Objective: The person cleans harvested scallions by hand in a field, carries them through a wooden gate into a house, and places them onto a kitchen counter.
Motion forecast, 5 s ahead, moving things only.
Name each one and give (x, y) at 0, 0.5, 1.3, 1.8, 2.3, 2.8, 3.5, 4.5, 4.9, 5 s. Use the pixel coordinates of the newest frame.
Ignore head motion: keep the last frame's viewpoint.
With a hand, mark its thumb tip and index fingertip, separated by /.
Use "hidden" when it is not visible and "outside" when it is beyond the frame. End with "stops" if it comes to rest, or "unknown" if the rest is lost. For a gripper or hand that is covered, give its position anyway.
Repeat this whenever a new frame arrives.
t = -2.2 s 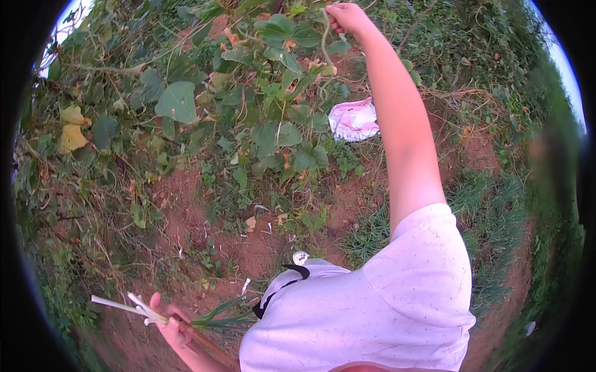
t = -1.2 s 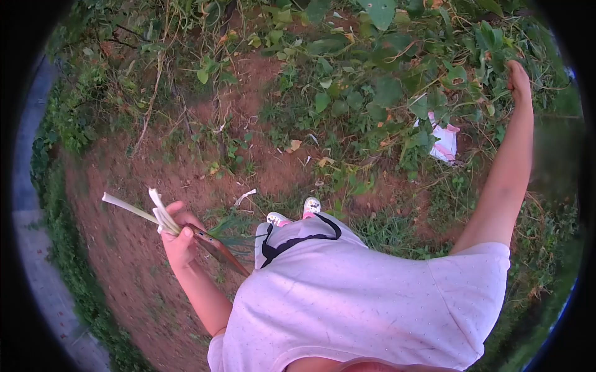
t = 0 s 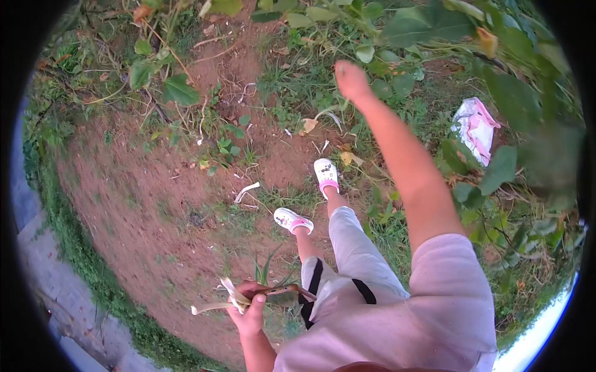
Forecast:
bunch of scallions: (242, 300) (256, 263) (243, 292) (226, 339) outside (156, 371) (88, 324) (48, 251) (42, 237) (42, 232)
smartphone in brown case: (282, 292) (287, 255) (274, 283) (259, 327) outside (154, 360) (84, 308) (45, 242) (41, 239) (39, 231)
long green beans: hidden hidden (290, 141) (303, 169) (318, 162) (310, 202) (77, 235) (44, 239) (40, 235) (38, 234)
left hand: (262, 296)/(251, 284) (273, 258)/(263, 249) (260, 287)/(250, 278) (238, 331)/(230, 323) outside (148, 363)/(146, 360) (84, 317)/(85, 317) (46, 247)/(47, 246) (44, 239)/(44, 237) (43, 232)/(43, 231)
right hand: (338, 69)/(338, 71) (333, 7)/(336, 7) (295, 105)/(288, 101) (299, 132)/(290, 134) (311, 120)/(307, 124) (283, 179)/(288, 178) (72, 234)/(75, 230) (43, 239)/(45, 242) (40, 236)/(41, 239) (38, 228)/(39, 231)

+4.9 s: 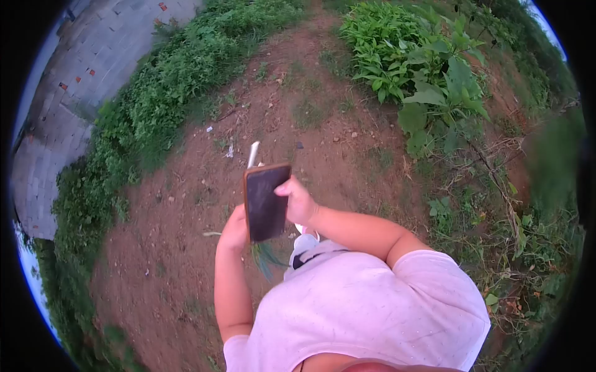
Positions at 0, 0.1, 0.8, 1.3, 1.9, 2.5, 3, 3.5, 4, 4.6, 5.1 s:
bunch of scallions: (251, 163) (259, 132) (207, 1) outside outside outside outside outside outside outside outside
smartphone in brown case: (267, 202) (274, 132) (235, 12) outside hidden hidden hidden hidden hidden hidden hidden
long green beans: (285, 189) (257, 115) outside outside outside outside outside outside outside outside outside
left hand: (264, 208)/(272, 203) (267, 153)/(274, 150) outside/(214, 0) outside outside outside outside outside outside outside outside
right hand: (281, 190)/(257, 180) (288, 121)/(270, 115) (243, 10)/(238, 15) outside outside outside outside outside outside outside outside

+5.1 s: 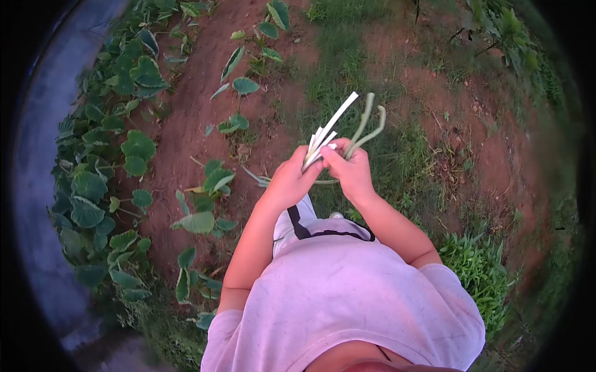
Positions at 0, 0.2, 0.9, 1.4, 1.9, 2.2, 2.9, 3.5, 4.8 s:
bunch of scallions: (309, 160) (299, 77) outside outside outside outside outside outside outside
long green beans: (352, 148) (327, 67) outside outside outside outside outside outside outside
left hand: (319, 162)/(313, 155) (298, 78)/(300, 84) outside outside outside outside outside outside outside
right hand: (326, 151)/(325, 151) (310, 66)/(310, 68) outside outside outside outside outside outside outside

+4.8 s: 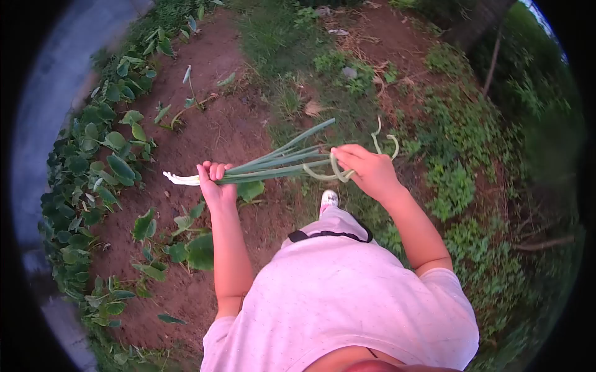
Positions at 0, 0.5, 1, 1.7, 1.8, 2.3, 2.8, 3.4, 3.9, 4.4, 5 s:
bunch of scallions: (242, 175) (252, 40) outside outside outside outside outside outside outside outside outside
long green beans: (349, 171) (328, 20) outside outside outside outside outside outside outside outside outside
left hand: (197, 165)/(206, 166) (224, 37)/(232, 33) outside outside outside outside outside outside outside outside outside
right hand: (344, 166)/(337, 154) (322, 20)/(321, 22) outside outside outside outside outside outside outside outside outside

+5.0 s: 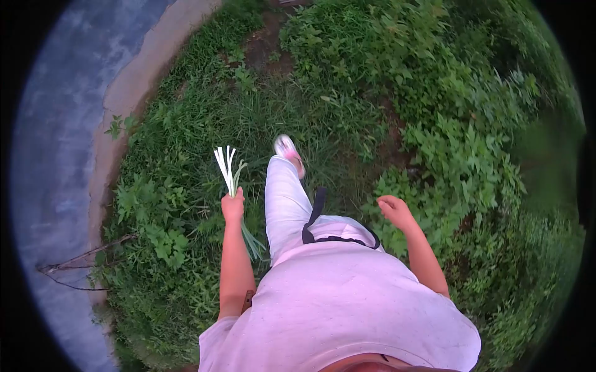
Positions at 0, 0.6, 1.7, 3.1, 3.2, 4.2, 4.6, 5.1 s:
bunch of scallions: (233, 193) (202, 54) outside outside outside outside outside outside
long green beans: (237, 177) (208, 45) outside outside outside outside outside hidden
left hand: (241, 188)/(242, 200) (208, 49)/(205, 57) outside outside outside outside outside outside
right hand: (381, 202)/(379, 199) outside/(257, 1) outside outside outside outside outside outside

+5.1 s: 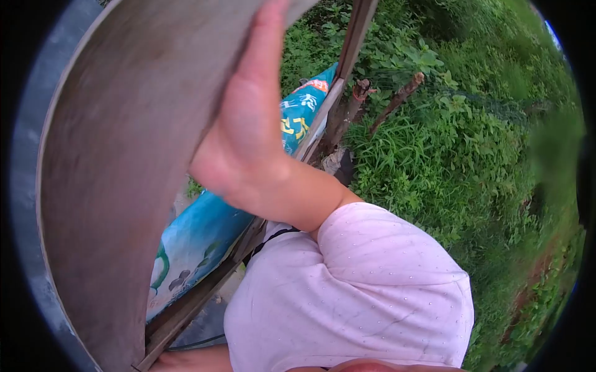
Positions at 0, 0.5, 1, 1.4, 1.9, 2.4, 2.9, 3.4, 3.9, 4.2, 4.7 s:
bunch of scallions: (132, 341) (153, 360) (141, 300) (125, 258) (142, 166) (147, 132) (146, 85) (206, 20) (273, 67) (276, 71) (272, 58)
long green beans: hidden hidden hidden hidden (119, 138) (145, 111) (147, 68) (218, 5) (282, 49) (290, 57) (285, 42)
wooden gate with blue sack: (200, 167) (260, 112) (293, 64) (283, 40) (252, 63) (236, 64) (281, 48) (262, 42) (281, 29) (283, 26) (278, 36)
left hand: (135, 362)/(129, 353) (133, 338)/(128, 329) (132, 267)/(129, 261) (119, 224)/(117, 219) (156, 144)/(157, 139) (151, 114)/(158, 116) (152, 74)/(158, 80) (213, 13)/(220, 20) (284, 52)/(283, 58) (291, 61)/(284, 63) (287, 42)/(283, 48)
right hand: (325, 9)/outside outside (347, 2)/outside outside outside (226, 33)/(234, 37) (266, 9)/(258, 15) (266, 9)/(269, 17) (278, 31)/(285, 42) (279, 33)/(289, 46) (259, 66)/(279, 73)

